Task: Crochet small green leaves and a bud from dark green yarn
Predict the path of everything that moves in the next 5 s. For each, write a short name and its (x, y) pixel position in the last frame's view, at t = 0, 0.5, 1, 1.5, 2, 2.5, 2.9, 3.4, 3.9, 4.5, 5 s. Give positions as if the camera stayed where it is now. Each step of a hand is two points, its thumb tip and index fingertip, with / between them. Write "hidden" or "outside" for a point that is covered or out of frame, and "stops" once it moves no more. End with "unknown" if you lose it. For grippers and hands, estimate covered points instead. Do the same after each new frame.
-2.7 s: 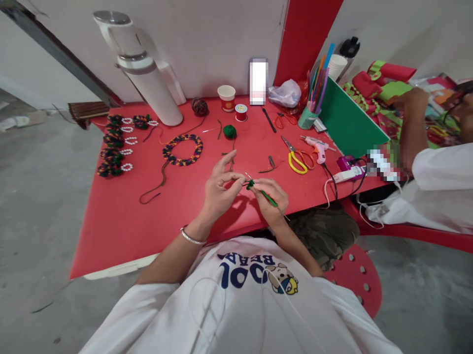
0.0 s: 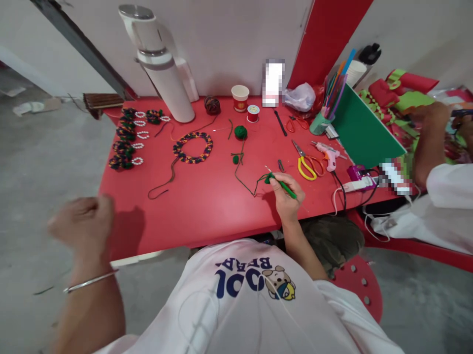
green-handled crochet hook: (287, 189) (288, 183) (288, 170) (288, 167) (293, 163) (286, 160) (283, 162) (279, 166) (289, 161) (288, 159) (292, 154)
small dark green crochet piece: (269, 179) (268, 173) (268, 160) (268, 157) (275, 149) (264, 142) (262, 141) (262, 145) (264, 147) (263, 148) (261, 151)
left hand: (130, 188)/(131, 194) (258, 180)/(261, 169) (224, 130)/(241, 127) (241, 136)/(248, 135) (204, 99)/(238, 98) (245, 123)/(249, 131) (262, 142)/(261, 116) (262, 145)/(261, 126) (262, 147)/(263, 128) (261, 147)/(262, 130) (259, 150)/(262, 132)
right hand: (272, 181)/(273, 179) (272, 174)/(273, 173) (272, 161)/(273, 160) (272, 158)/(274, 157) (276, 153)/(279, 151) (266, 149)/(268, 145) (263, 150)/(264, 147) (264, 154)/(263, 149) (271, 146)/(274, 150) stops

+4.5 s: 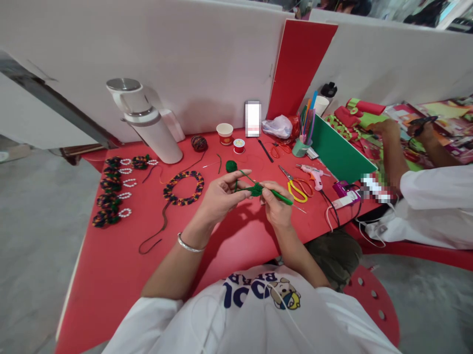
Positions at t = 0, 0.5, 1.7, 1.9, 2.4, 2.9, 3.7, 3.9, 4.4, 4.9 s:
green-handled crochet hook: (280, 197) (283, 193) (280, 199) (275, 206) (275, 204) (275, 205) (280, 200) (281, 201) (279, 207) (279, 207)
right hand: (263, 191)/(262, 188) (265, 190)/(263, 189) (261, 193)/(258, 192) (256, 195)/(253, 193) (257, 195)/(254, 192) (258, 194)/(255, 192) (262, 194)/(260, 191) (261, 194)/(258, 193) (260, 196)/(258, 194) (262, 193)/(260, 190)

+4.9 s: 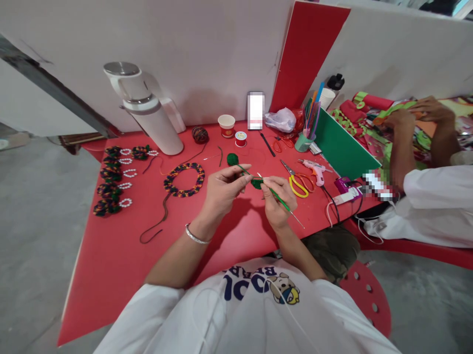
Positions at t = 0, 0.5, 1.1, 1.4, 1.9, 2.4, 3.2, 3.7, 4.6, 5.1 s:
green-handled crochet hook: (280, 201) (284, 192) (285, 192) (285, 193) (280, 204) (276, 214) (270, 217) (277, 224) (285, 196) (281, 210)
small dark green crochet piece: (256, 183) (258, 195) (256, 196) (254, 197) (253, 193) (252, 192) (256, 185) (255, 193) stops
left hand: (255, 176)/(251, 166) (256, 194)/(258, 172) (252, 199)/(257, 171) (253, 195)/(256, 173) (253, 192)/(254, 169) (251, 193)/(265, 173) (254, 184)/(255, 169) (255, 194)/(264, 179) (258, 194)/(261, 180) (262, 191)/(260, 175)
right hand: (264, 186)/(262, 183) (265, 191)/(261, 189) (263, 193)/(262, 194) (263, 194)/(261, 195) (261, 197)/(255, 195) (259, 200)/(249, 197) (259, 198)/(251, 191) (259, 203)/(251, 201) (266, 192)/(264, 189) (268, 199)/(258, 190)

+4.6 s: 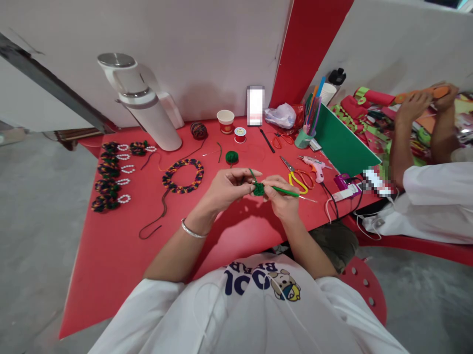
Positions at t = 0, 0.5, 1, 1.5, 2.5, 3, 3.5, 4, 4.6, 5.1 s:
green-handled crochet hook: (285, 192) (281, 205) (277, 202) (281, 200) (292, 201) (283, 194) (287, 193) (294, 195) (294, 200) (294, 200)
small dark green crochet piece: (259, 189) (257, 189) (258, 184) (255, 186) (247, 194) (259, 193) (260, 188) stops
left hand: (257, 190)/(261, 176) (261, 187)/(260, 170) (262, 182)/(259, 167) (260, 185)/(260, 171) (248, 198)/(261, 190) (263, 194)/(266, 181) (265, 189)/(263, 183) (261, 183)/(260, 177) (264, 185)/(262, 173) (266, 182)/(262, 173)
right hand: (266, 188)/(263, 185) (268, 195)/(258, 185) (266, 190)/(261, 183) (265, 192)/(261, 187) (271, 205)/(268, 201) (273, 194)/(266, 188) (277, 192)/(268, 188) (283, 192)/(273, 193) (279, 194)/(269, 194) (278, 195)/(269, 195)

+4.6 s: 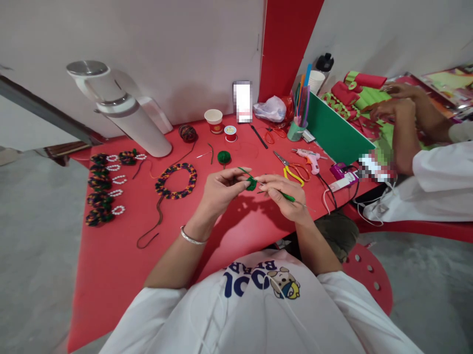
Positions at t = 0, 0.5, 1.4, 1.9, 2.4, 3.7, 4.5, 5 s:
green-handled crochet hook: (285, 196) (284, 196) (285, 196) (278, 202) (281, 198) (267, 195) (286, 197) (283, 189)
left hand: (254, 184)/(251, 171) (254, 180)/(251, 172) (250, 178)/(251, 176) (247, 175)/(250, 170) (252, 176)/(248, 171) (247, 183)/(246, 172) (248, 185)/(246, 176) (252, 185)/(251, 174)
right hand: (269, 191)/(259, 192) (268, 193)/(259, 193) (269, 191)/(259, 193) (263, 196)/(252, 195) (267, 192)/(256, 192) (252, 199)/(245, 196) (270, 198)/(260, 199) (274, 189)/(262, 186)

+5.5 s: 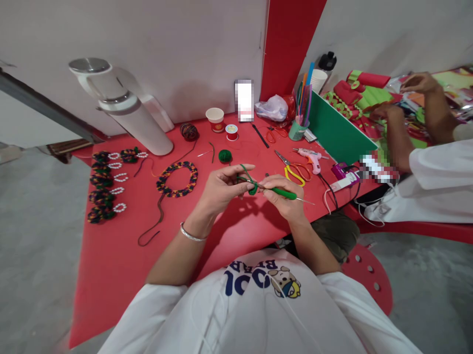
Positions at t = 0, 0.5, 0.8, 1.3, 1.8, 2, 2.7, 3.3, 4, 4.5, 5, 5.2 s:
left hand: (256, 187)/(254, 168) (258, 181)/(250, 158) (259, 178)/(251, 158) (255, 185)/(252, 161) (254, 188)/(256, 164) (255, 189)/(256, 165) (257, 182)/(252, 161) (258, 182)/(253, 161) (259, 183)/(253, 161) (260, 186)/(255, 161) stops
right hand: (264, 193)/(262, 188) (261, 188)/(256, 185) (260, 186)/(255, 182) (271, 185)/(265, 182) (273, 187)/(267, 184) (274, 188)/(267, 185) (265, 187)/(259, 185) (272, 182)/(266, 180) stops

